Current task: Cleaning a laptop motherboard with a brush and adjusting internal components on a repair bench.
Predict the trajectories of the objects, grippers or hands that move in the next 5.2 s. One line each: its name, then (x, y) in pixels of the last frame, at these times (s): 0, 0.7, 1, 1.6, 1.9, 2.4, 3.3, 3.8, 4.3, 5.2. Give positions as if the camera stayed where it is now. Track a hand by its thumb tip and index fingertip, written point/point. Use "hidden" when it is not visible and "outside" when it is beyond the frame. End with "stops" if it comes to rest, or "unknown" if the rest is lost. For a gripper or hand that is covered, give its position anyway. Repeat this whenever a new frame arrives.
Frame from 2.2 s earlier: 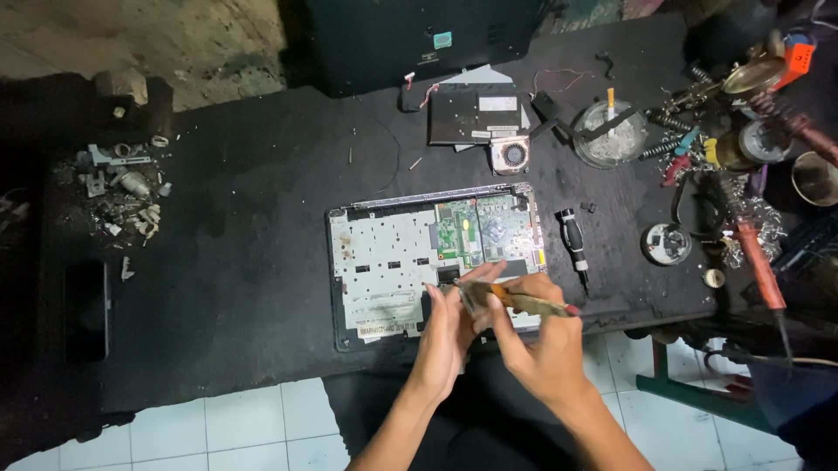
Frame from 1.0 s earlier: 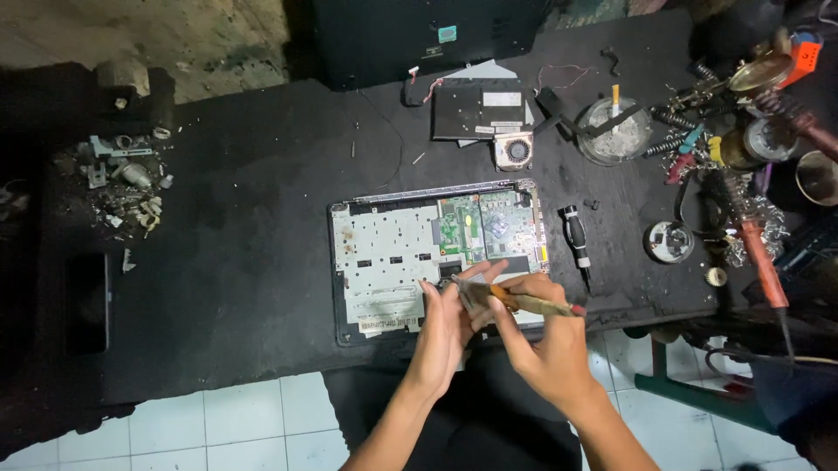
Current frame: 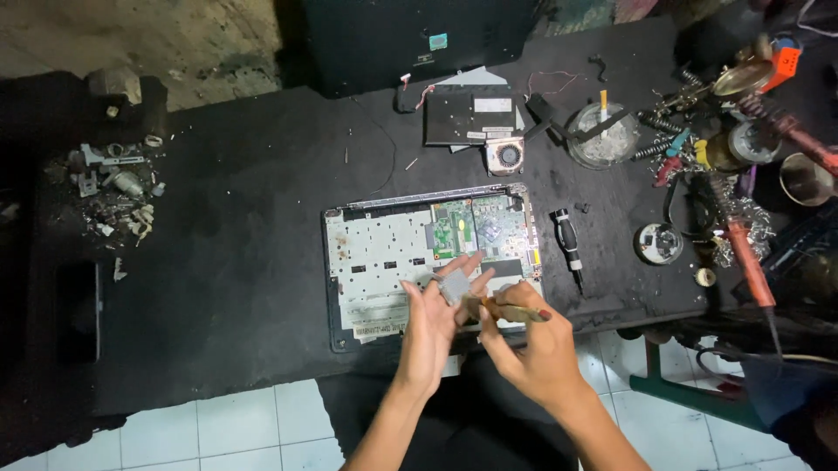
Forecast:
wooden-handled paintbrush: (499, 310) (503, 306) (515, 299) (522, 297) (518, 299) (511, 299) (542, 296) (551, 309) (532, 307) (522, 314)
left hand: (405, 285)/(469, 256) (408, 282)/(478, 257) (414, 281)/(487, 255) (411, 277)/(482, 255) (412, 282)/(479, 255) (408, 282)/(474, 253) (445, 286)/(447, 290) (443, 287)/(430, 297) (445, 289)/(438, 274) (453, 289)/(444, 289)
right hand: (484, 315)/(494, 310) (489, 313)/(501, 297) (494, 301)/(507, 289) (497, 301)/(509, 289) (495, 301)/(511, 289) (489, 298)/(501, 292) (514, 298)/(531, 286) (533, 303)/(552, 301) (514, 299)/(529, 297) (500, 309)/(512, 307)

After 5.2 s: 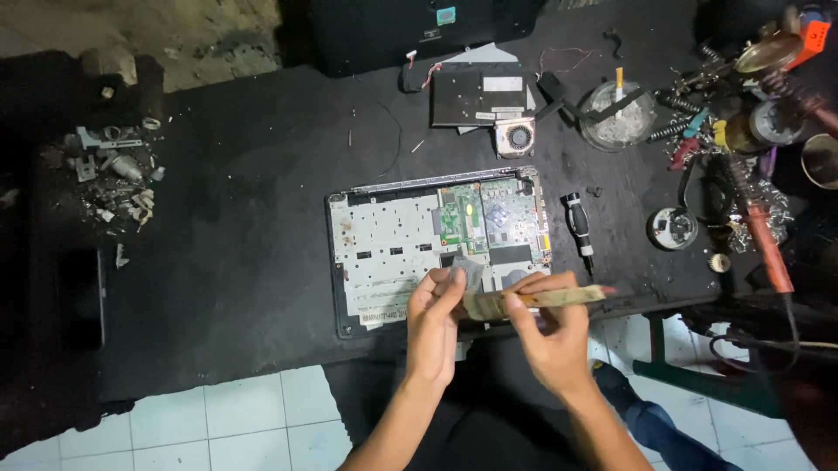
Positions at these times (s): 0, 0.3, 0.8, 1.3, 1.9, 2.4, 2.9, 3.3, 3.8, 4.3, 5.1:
wooden-handled paintbrush: (534, 301) (559, 290) (548, 305) (575, 281) (597, 282) (539, 377) (530, 369) (534, 371) (536, 370) (541, 383) (573, 260)
small silver heatsink plate: (466, 273) (448, 266) (457, 264) (464, 266) (423, 265) (485, 142) (511, 91) stops
left hand: (462, 275)/(452, 276) (453, 273)/(441, 287) (456, 274)/(448, 295) (463, 278)/(460, 290) (427, 274)/(424, 284) (482, 147)/(472, 137) (514, 70)/(524, 83) (516, 75)/(526, 72) (588, 211)/(623, 205) (566, 406)/(584, 419) (513, 360)/(518, 372)
right hand: (511, 297)/(523, 294) (536, 284)/(552, 284) (529, 299)/(546, 297) (553, 273)/(573, 273) (587, 277)/(585, 284) (535, 363)/(512, 378) (527, 352)/(504, 368) (529, 348)/(505, 364) (531, 347)/(508, 365) (536, 364)/(519, 385) (580, 259)/(573, 258)

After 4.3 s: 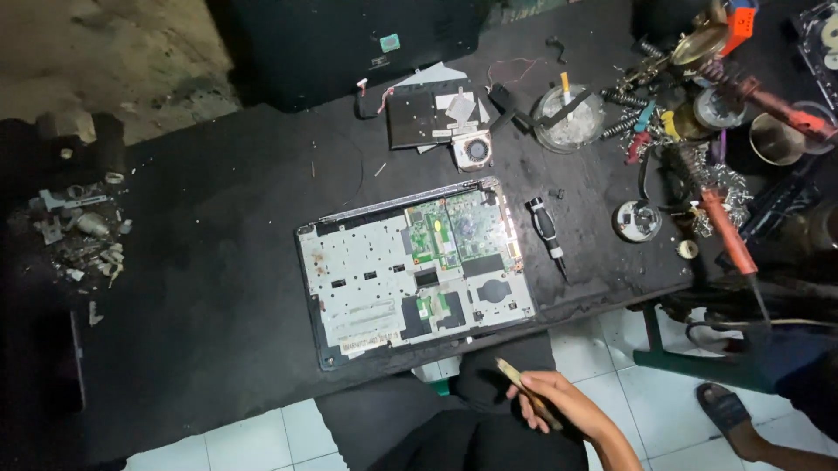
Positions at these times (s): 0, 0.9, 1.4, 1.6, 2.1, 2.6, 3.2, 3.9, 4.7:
wooden-handled paintbrush: (529, 394) (533, 331) (490, 253) (490, 241) (478, 249) (474, 244) (559, 278) (605, 328) (589, 286)
left hand: (543, 420)/(563, 430) (474, 384)/(482, 395) (421, 292)/(421, 273) (427, 289)/(408, 252) (428, 291)/(404, 250) (428, 290)/(403, 250) (404, 231)/(395, 235) (411, 215)/(396, 233) (400, 237)/(400, 228)
right hand: (522, 375)/(508, 399) (543, 268)/(538, 267) (493, 217)/(492, 221) (493, 215)/(493, 221) (489, 213)/(490, 220) (490, 208)/(492, 219) (569, 221)/(558, 234) (571, 255)/(558, 266) (612, 244)/(596, 252)

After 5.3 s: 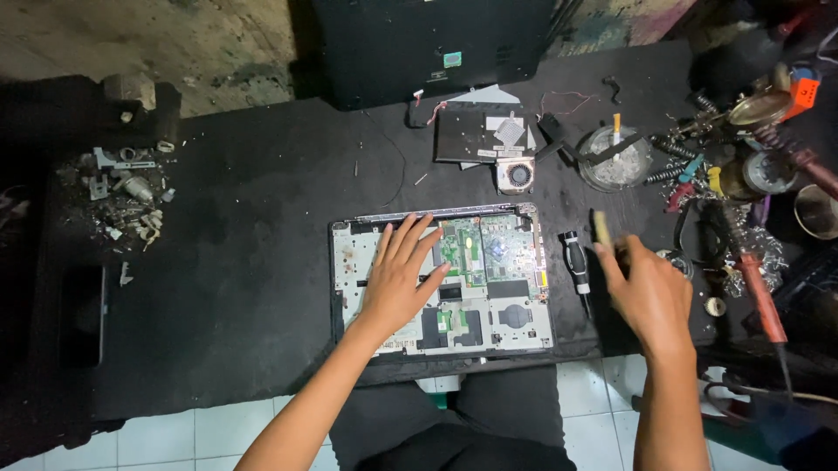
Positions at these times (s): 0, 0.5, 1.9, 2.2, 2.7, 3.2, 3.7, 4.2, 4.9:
wooden-handled paintbrush: (605, 242) (617, 286) stops
black and silver screwdriver: (577, 267) (568, 251) (574, 193) (572, 191) (572, 187) (578, 186) (577, 182) (565, 194) (558, 199)
right hand: (600, 249)/(620, 262) (561, 275)/(584, 271) (567, 211)/(608, 186) (565, 211)/(607, 186) (563, 210)/(605, 182) (567, 207)/(609, 178) (566, 203)/(610, 173) (557, 214)/(588, 186) (551, 218)/(574, 187)

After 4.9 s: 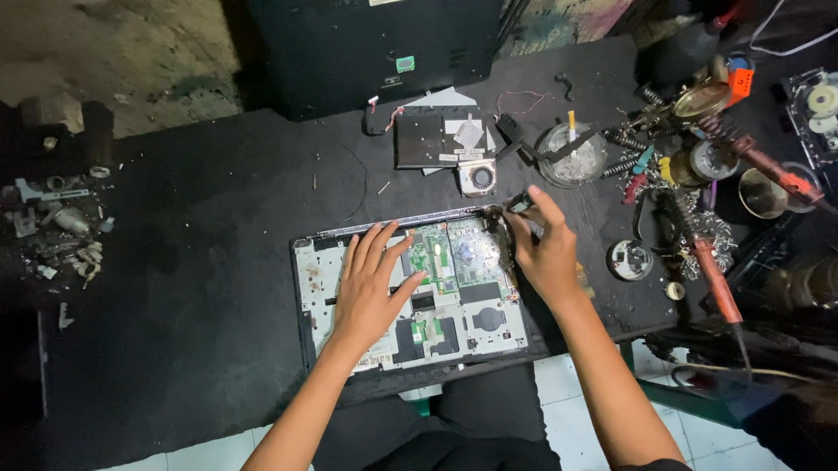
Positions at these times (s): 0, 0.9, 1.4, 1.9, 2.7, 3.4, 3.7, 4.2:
black and silver screwdriver: (519, 204) (519, 204) (524, 195) (528, 194) (531, 204) (531, 200) (529, 202) (565, 206)
right hand: (515, 220)/(534, 188) (503, 221)/(532, 188) (506, 212)/(541, 177) (510, 212)/(551, 178) (510, 213)/(559, 183) (510, 213)/(554, 181) (514, 213)/(556, 183) (538, 212)/(604, 187)

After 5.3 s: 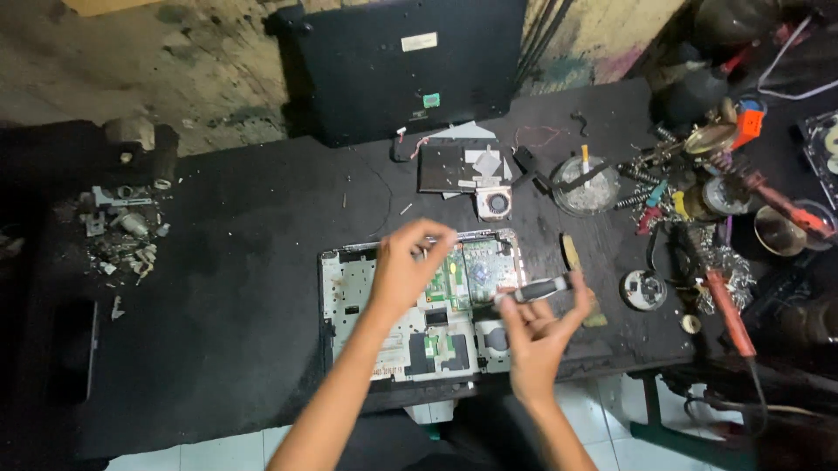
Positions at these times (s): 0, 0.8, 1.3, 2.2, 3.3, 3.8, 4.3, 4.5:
black and silver screwdriver: (534, 290) (515, 295) (513, 295) (454, 223) (440, 236) (440, 235) stops
left hand: (452, 240)/(452, 236) (438, 177)/(433, 177) (423, 275)/(424, 255) (429, 299)/(420, 264) stops
right hand: (507, 302)/(574, 273) (492, 310)/(547, 277) (486, 305)/(544, 273) (445, 241)/(469, 207) (431, 250)/(447, 219) stops

